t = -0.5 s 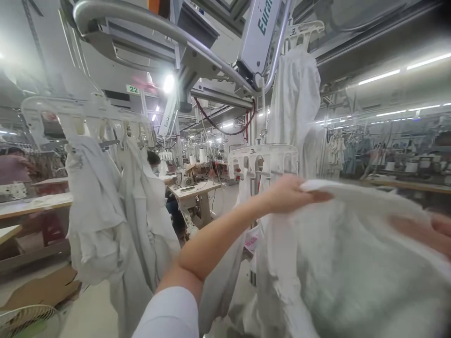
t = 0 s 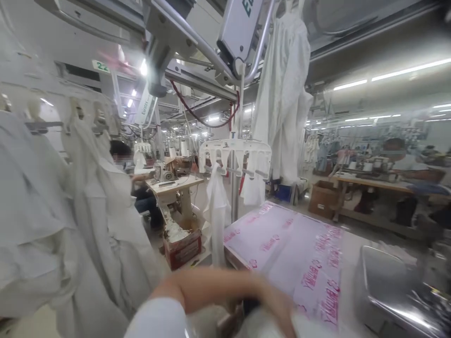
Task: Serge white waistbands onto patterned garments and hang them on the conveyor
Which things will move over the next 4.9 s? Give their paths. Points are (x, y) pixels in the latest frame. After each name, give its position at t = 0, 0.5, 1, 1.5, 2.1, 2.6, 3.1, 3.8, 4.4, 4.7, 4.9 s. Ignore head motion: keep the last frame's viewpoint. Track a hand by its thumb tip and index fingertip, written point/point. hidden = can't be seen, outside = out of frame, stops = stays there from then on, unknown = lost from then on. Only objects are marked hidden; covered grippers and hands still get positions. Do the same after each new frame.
white patterned garment: (303, 252) (293, 245) (293, 246) (330, 256) (346, 262) (356, 259) (338, 284) (328, 288) (339, 277) (341, 272) (338, 271)

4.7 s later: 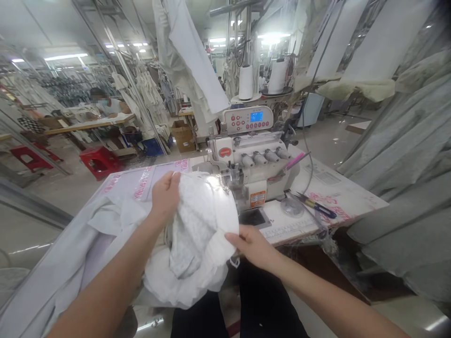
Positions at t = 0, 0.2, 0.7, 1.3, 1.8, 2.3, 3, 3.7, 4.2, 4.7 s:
white patterned garment: (162, 239) (161, 241) (153, 272) (155, 272) (158, 263) (151, 236) (145, 250) (158, 234) (161, 242) (159, 271)
left hand: (178, 174)/(176, 187) (194, 193)/(196, 194) outside (208, 264)/(204, 247) (165, 226)/(172, 221) (173, 174)/(175, 176) (216, 239)/(221, 241) (222, 209)/(225, 195) (217, 233)/(213, 226) unknown
right hand: (227, 234)/(235, 246) (224, 215)/(231, 226) (224, 258)/(234, 276) (233, 336)/outside (235, 314)/outside (223, 221)/(234, 236) (226, 209)/(233, 221) (225, 208)/(233, 223) (225, 207)/(233, 221) outside

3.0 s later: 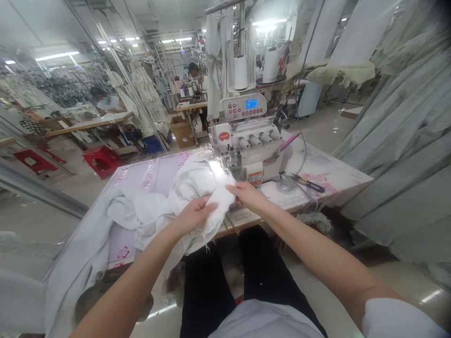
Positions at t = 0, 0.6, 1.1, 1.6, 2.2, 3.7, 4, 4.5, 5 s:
white patterned garment: (162, 216) (171, 205) (173, 210) (175, 229) (176, 221) (174, 231) (175, 229) (179, 220) (175, 208)
left hand: (218, 205)/(223, 209) (223, 184)/(225, 174) (219, 203)/(216, 200) unknown
right hand: (226, 185)/(233, 194) (225, 184)/(233, 196) (225, 184)/(233, 195) (231, 290)/(238, 307) (234, 269)/(236, 285) (230, 281)/(238, 293) (230, 267)/(239, 286) (232, 251)/(240, 268) (223, 199)/(230, 209)

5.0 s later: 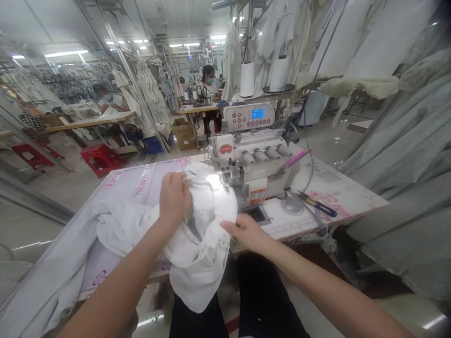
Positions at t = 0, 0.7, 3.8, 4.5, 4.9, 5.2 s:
white patterned garment: (162, 235) (165, 255) (163, 274) (163, 255) (160, 237) (151, 227)
left hand: (190, 187)/(191, 188) outside outside (164, 210)/(170, 208) (156, 178)/(160, 189) (189, 195)/(188, 196)
right hand: (222, 225)/(229, 237) (228, 305)/(238, 321) outside outside (226, 278)/(235, 294) (224, 237)/(233, 252)

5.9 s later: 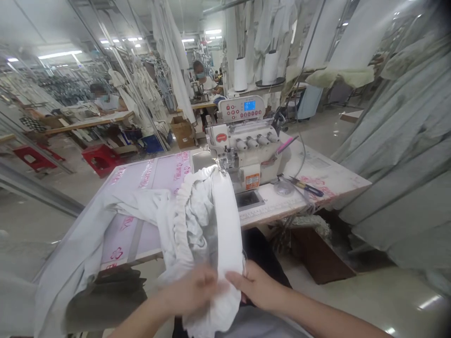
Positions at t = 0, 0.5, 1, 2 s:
white patterned garment: (176, 230) (175, 235) (173, 209) (146, 201)
left hand: (223, 258)/(228, 270) (190, 215)/(188, 225) (178, 173)/(181, 179) (198, 183)/(205, 184)
right hand: (227, 279)/(237, 302) (230, 272)/(239, 296) (222, 211)/(229, 226) (300, 189)/(299, 186)

